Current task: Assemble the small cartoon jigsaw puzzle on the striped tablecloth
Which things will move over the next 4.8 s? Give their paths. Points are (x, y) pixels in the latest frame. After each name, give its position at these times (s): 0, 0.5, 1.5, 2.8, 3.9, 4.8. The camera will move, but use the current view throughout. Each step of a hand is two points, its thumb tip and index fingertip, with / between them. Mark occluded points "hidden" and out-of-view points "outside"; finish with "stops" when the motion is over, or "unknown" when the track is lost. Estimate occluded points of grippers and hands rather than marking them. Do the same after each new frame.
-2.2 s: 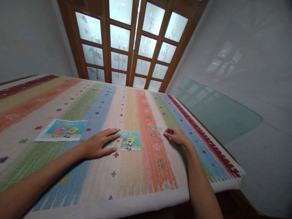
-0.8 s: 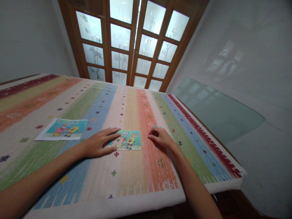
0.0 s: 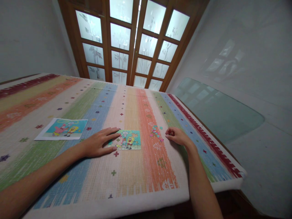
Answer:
teal jigsaw piece: hidden hidden (154, 128) (154, 128) (152, 133) (145, 137)
right hand: (166, 136)/(166, 136) (164, 136)/(165, 135) (166, 140)/(169, 139) (163, 132)/(162, 131) (154, 132)/(153, 132) (147, 136)/(144, 137)

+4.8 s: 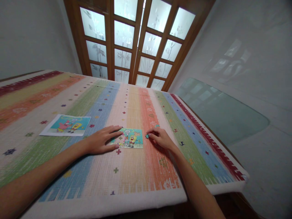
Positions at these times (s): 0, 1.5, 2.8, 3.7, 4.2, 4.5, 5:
teal jigsaw piece: (147, 136) (137, 133) stops
right hand: (150, 135)/(146, 136) (138, 134)/(138, 136) (142, 134)/(139, 136) (139, 135)/(139, 136) (139, 135)/(139, 137) (146, 129)/(145, 133) (161, 125)/(158, 124)

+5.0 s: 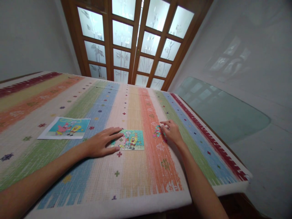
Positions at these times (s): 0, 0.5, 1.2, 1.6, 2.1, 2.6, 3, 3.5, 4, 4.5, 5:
turquoise patterned jigsaw piece: (159, 127) (160, 128) (119, 141) (115, 141) (116, 143) (116, 143) hidden hidden hidden hidden hidden
pink jigsaw piece: hidden hidden hidden hidden hidden hidden (155, 135) (154, 136) (135, 136) (119, 144) (119, 143)
right hand: (162, 126)/(159, 124) (160, 128)/(162, 129) (120, 141)/(118, 140) (117, 142)/(114, 142) (117, 142)/(116, 144) (157, 125)/(157, 127) (156, 134)/(154, 133) (155, 136)/(156, 137) (136, 136)/(137, 137) (120, 144)/(120, 146) (120, 143)/(120, 145)

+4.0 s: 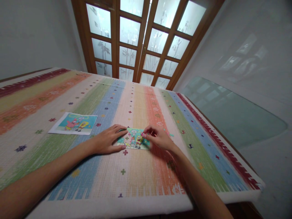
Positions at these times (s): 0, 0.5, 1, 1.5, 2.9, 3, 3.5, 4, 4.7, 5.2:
pink jigsaw piece: (142, 134) (125, 142) stops
pink patterned jigsaw piece: hidden hidden hidden hidden (139, 137) (132, 139) (129, 137) stops
right hand: (142, 135)/(144, 136) (126, 142)/(126, 144) (126, 141)/(126, 143) (132, 141)/(125, 143) (141, 137)/(139, 137) (135, 140)/(132, 140) (130, 137)/(128, 137) (136, 137)/(132, 138) stops

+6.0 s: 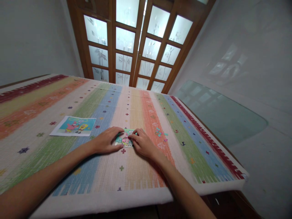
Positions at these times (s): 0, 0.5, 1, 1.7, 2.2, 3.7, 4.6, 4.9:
bright pink jigsaw piece: hidden hidden hidden hidden (162, 134) (124, 136) stops
left hand: (122, 146)/(124, 134) (122, 146)/(125, 135) (121, 146)/(124, 132) (119, 134)/(119, 124) (118, 134)/(121, 131) (122, 137)/(126, 134) (125, 140)/(120, 138) (122, 137)/(122, 136)
right hand: (133, 140)/(128, 140) (129, 147)/(127, 149) (129, 147)/(126, 148) (133, 143)/(131, 145) (163, 134)/(161, 133) (125, 136)/(123, 135) (126, 134)/(121, 136) (125, 136)/(124, 136)

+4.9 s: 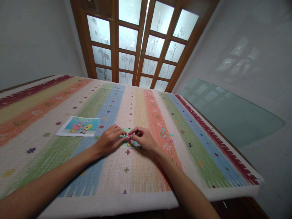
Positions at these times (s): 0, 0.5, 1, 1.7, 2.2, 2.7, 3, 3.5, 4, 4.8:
teal and pink jigsaw piece: hidden hidden hidden hidden hidden hidden (163, 134) (161, 132) (158, 132) (126, 135)
left hand: (127, 137)/(126, 136) (126, 138)/(130, 131) (126, 138)/(130, 129) (126, 141)/(130, 137) (127, 144)/(131, 141) (127, 144)/(131, 142) (126, 144)/(131, 142) (126, 142)/(132, 138) (125, 141)/(130, 138) (123, 140)/(127, 136)
right hand: (130, 137)/(129, 136) (127, 140)/(128, 134) (127, 141)/(126, 135) (129, 139)/(128, 136) (135, 136)/(132, 133) (166, 127)/(162, 126) (166, 133)/(164, 133) (162, 132)/(161, 132) (158, 134)/(158, 131) (126, 136)/(128, 137)

